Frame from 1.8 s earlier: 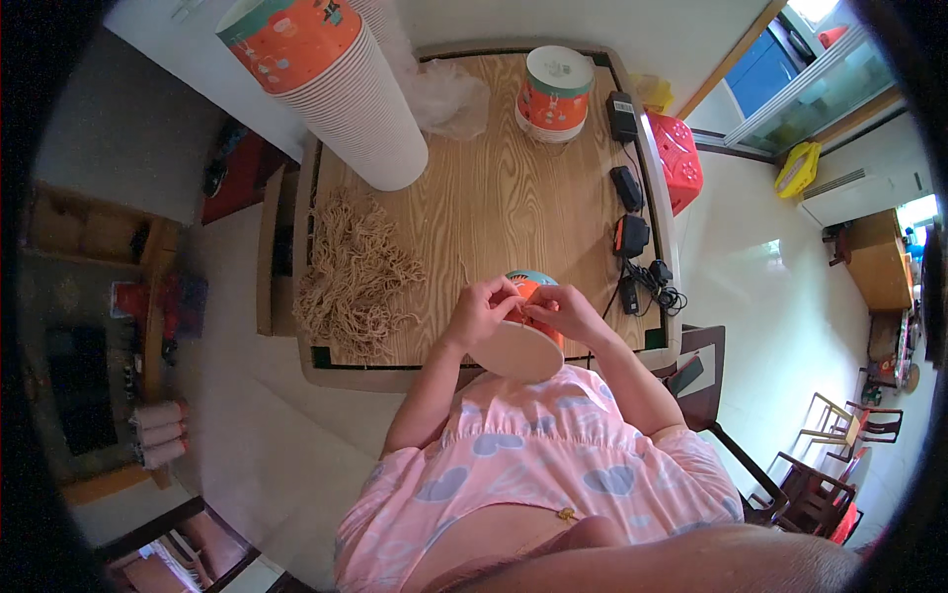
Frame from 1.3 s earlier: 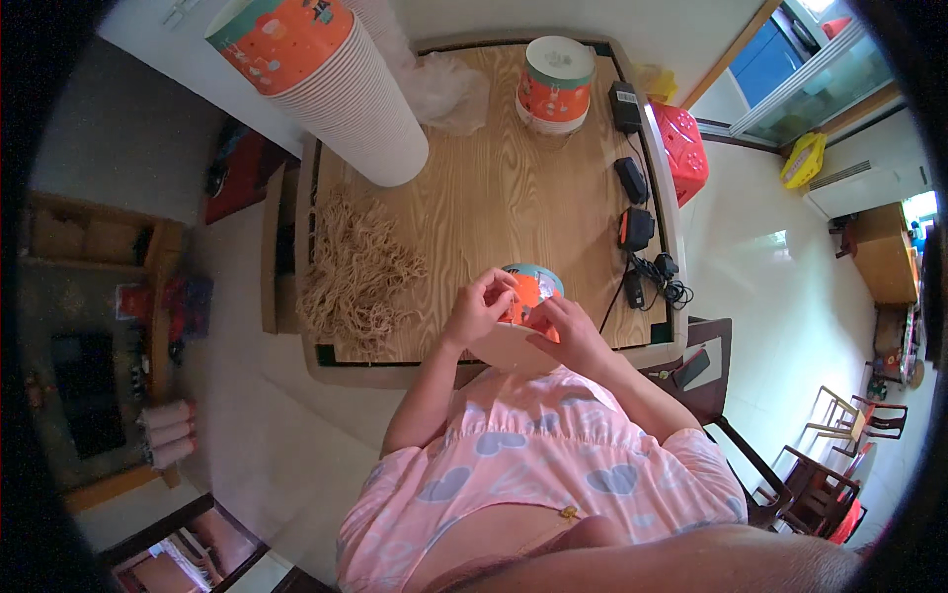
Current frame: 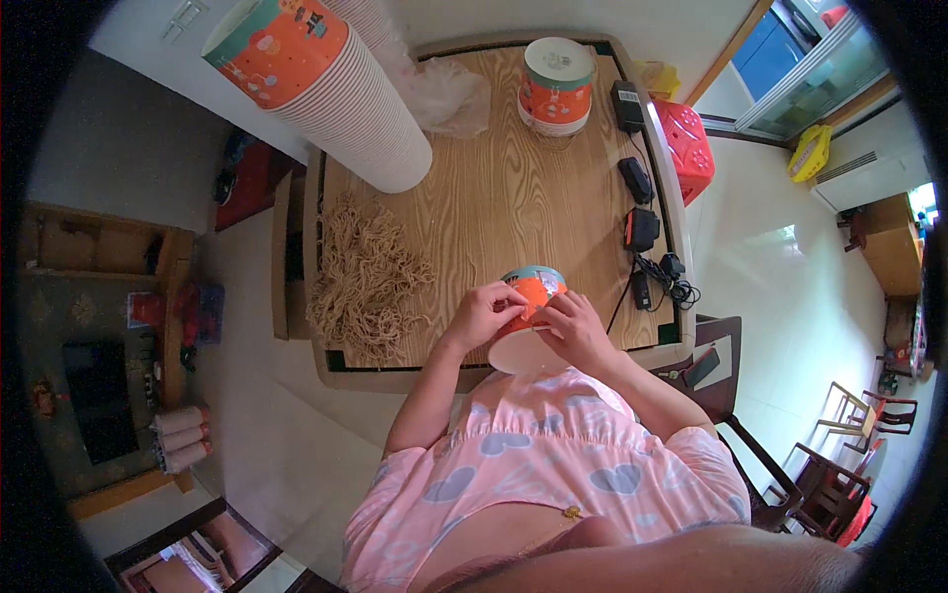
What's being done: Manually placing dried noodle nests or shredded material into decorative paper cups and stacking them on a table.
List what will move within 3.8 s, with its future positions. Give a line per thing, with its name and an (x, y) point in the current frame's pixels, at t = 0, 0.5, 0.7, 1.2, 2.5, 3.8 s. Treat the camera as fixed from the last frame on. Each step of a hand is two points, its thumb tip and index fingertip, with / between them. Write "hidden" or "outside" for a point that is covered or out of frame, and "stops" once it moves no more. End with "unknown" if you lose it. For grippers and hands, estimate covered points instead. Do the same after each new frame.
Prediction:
piece of tan twine: (530, 310) (530, 308) (528, 306) (530, 307) (522, 286) (537, 329)
left hand: (521, 309)/(524, 305) (521, 307)/(521, 303) (517, 304)/(517, 299) (523, 306)/(521, 300) (500, 303)/(495, 302) (520, 368)/(519, 365)
right hand: (544, 333)/(539, 318) (545, 333)/(539, 319) (546, 334)/(539, 319) (545, 334)/(537, 321) (561, 286)/(565, 268) (560, 258)/(546, 270)

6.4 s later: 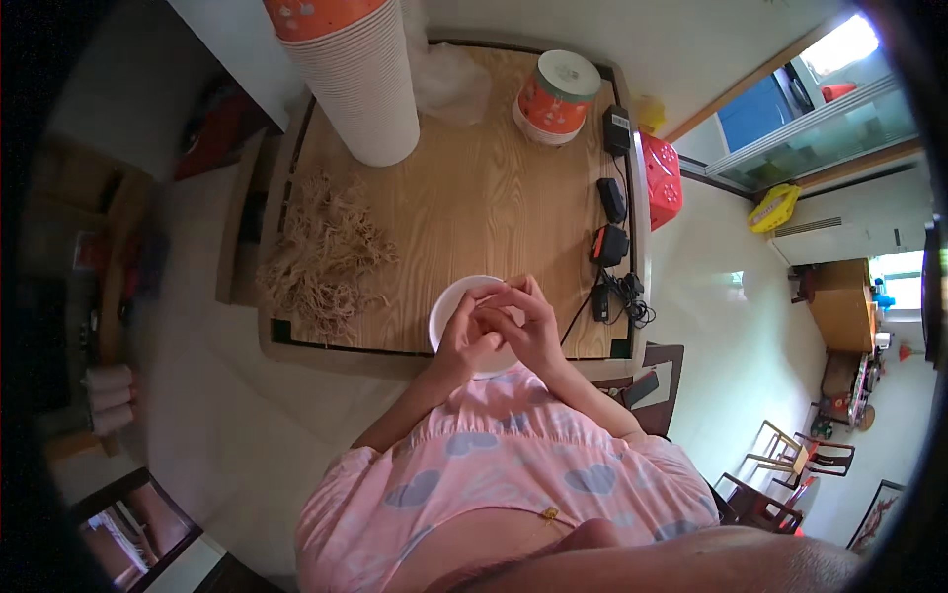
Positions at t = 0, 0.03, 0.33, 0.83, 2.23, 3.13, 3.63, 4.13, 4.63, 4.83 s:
piece of tan twine: hidden hidden (491, 309) (489, 319) hidden (484, 345) (499, 316) (497, 317) (495, 319) (491, 310)
left hand: (500, 337)/(501, 288) (497, 335)/(498, 289) (489, 314)/(486, 313) (496, 318)/(491, 321) (488, 321)/(488, 322) (491, 329)/(495, 323) (496, 319)/(498, 314) (488, 320)/(490, 319) (488, 320)/(491, 317) (482, 316)/(482, 314)
right hand: (487, 318)/(489, 306) (484, 316)/(487, 305) (499, 308)/(501, 305) (551, 510)/(554, 506) (503, 347)/(491, 334) (507, 325)/(514, 325) (510, 323)/(516, 316) (500, 324)/(499, 304) (502, 320)/(506, 315) (498, 310)/(508, 314)

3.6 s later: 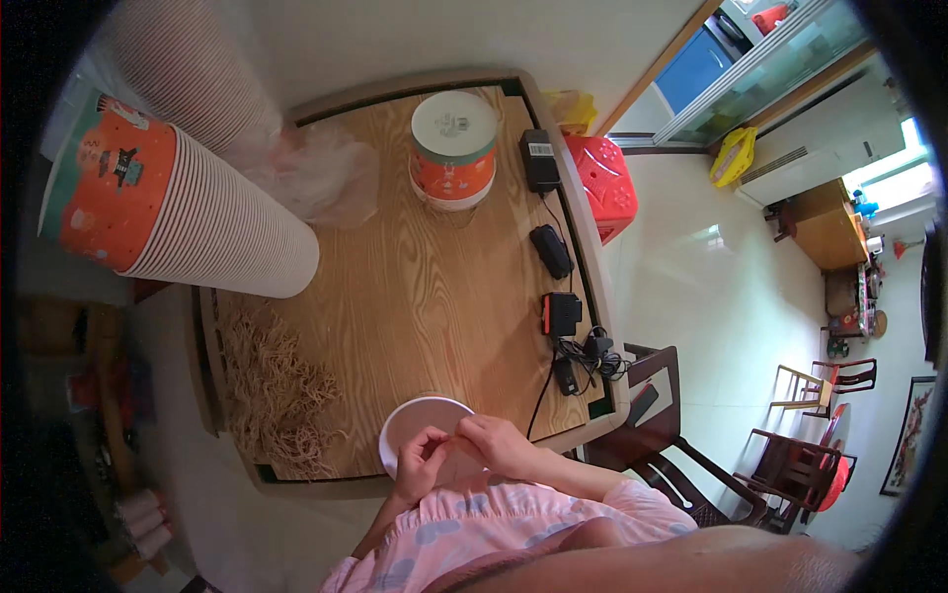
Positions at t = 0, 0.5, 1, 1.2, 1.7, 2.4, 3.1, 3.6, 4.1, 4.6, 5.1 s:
orange and teal paper bucket: (432, 440) (432, 440) (432, 440) (432, 440) (428, 434) (426, 433) (424, 435) (424, 435) (420, 439) (413, 437) (415, 433)
piece of tan twine: (452, 442) (449, 446) (446, 450) (443, 436) (436, 395) stops
left hand: (450, 444)/(450, 440) (441, 450)/(443, 447) (441, 450)/(444, 446) (436, 442)/(436, 438) (424, 396)/(427, 397) (431, 393)/(430, 390) (427, 397)/(426, 391) (421, 394)/(422, 392) (423, 392)/(423, 389) stops
right hand: (464, 447)/(469, 438) (452, 458)/(444, 441) (453, 453)/(456, 446) (448, 438)/(461, 436) (446, 402)/(433, 392) (446, 400)/(434, 389) (443, 401)/(432, 391) (445, 401)/(433, 390) (437, 407)/(428, 398) (441, 393)/(433, 391) (439, 387)/(438, 392)

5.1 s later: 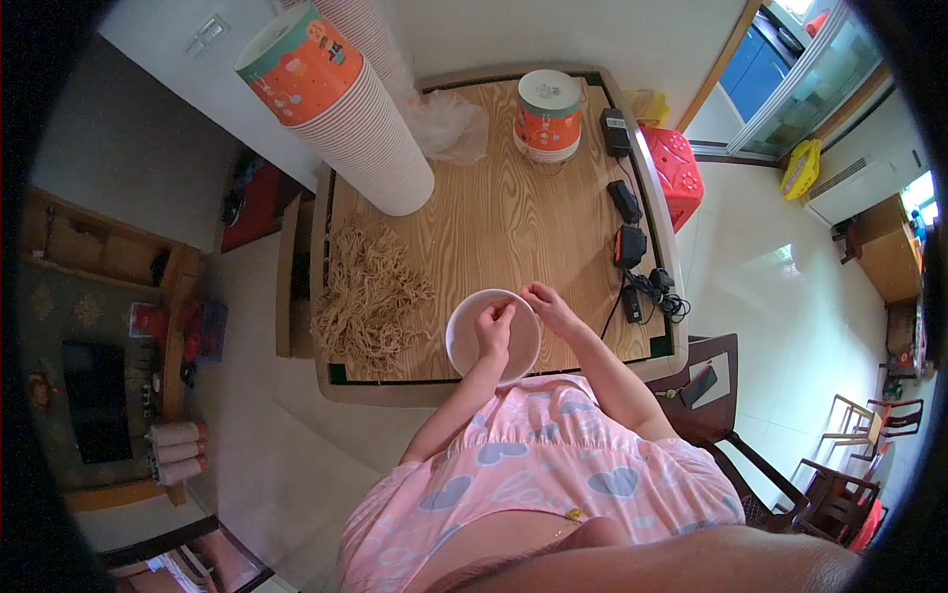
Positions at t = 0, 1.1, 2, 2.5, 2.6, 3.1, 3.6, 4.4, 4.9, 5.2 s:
orange and teal paper bucket: (493, 338) (495, 337) (530, 344) stops
piece of tan twine: (520, 298) (513, 283) (521, 289) (513, 294) (511, 294) (509, 287) (498, 296) (505, 296) stops
left hand: (512, 306)/(512, 303) (514, 294)/(510, 289) (518, 299)/(513, 297) (510, 307)/(498, 303) (506, 308)/(497, 302) (507, 284)/(508, 288) (498, 276)/(504, 278) (502, 291)/(506, 294) (500, 282)/(501, 283) (509, 279)/(511, 280)
right hand: (523, 294)/(521, 300) (520, 279)/(520, 277) (517, 266)/(524, 274) (513, 278)/(519, 283) (513, 280)/(518, 283) (521, 289)/(518, 286) (517, 323)/(495, 314) (513, 297)/(511, 288) stops

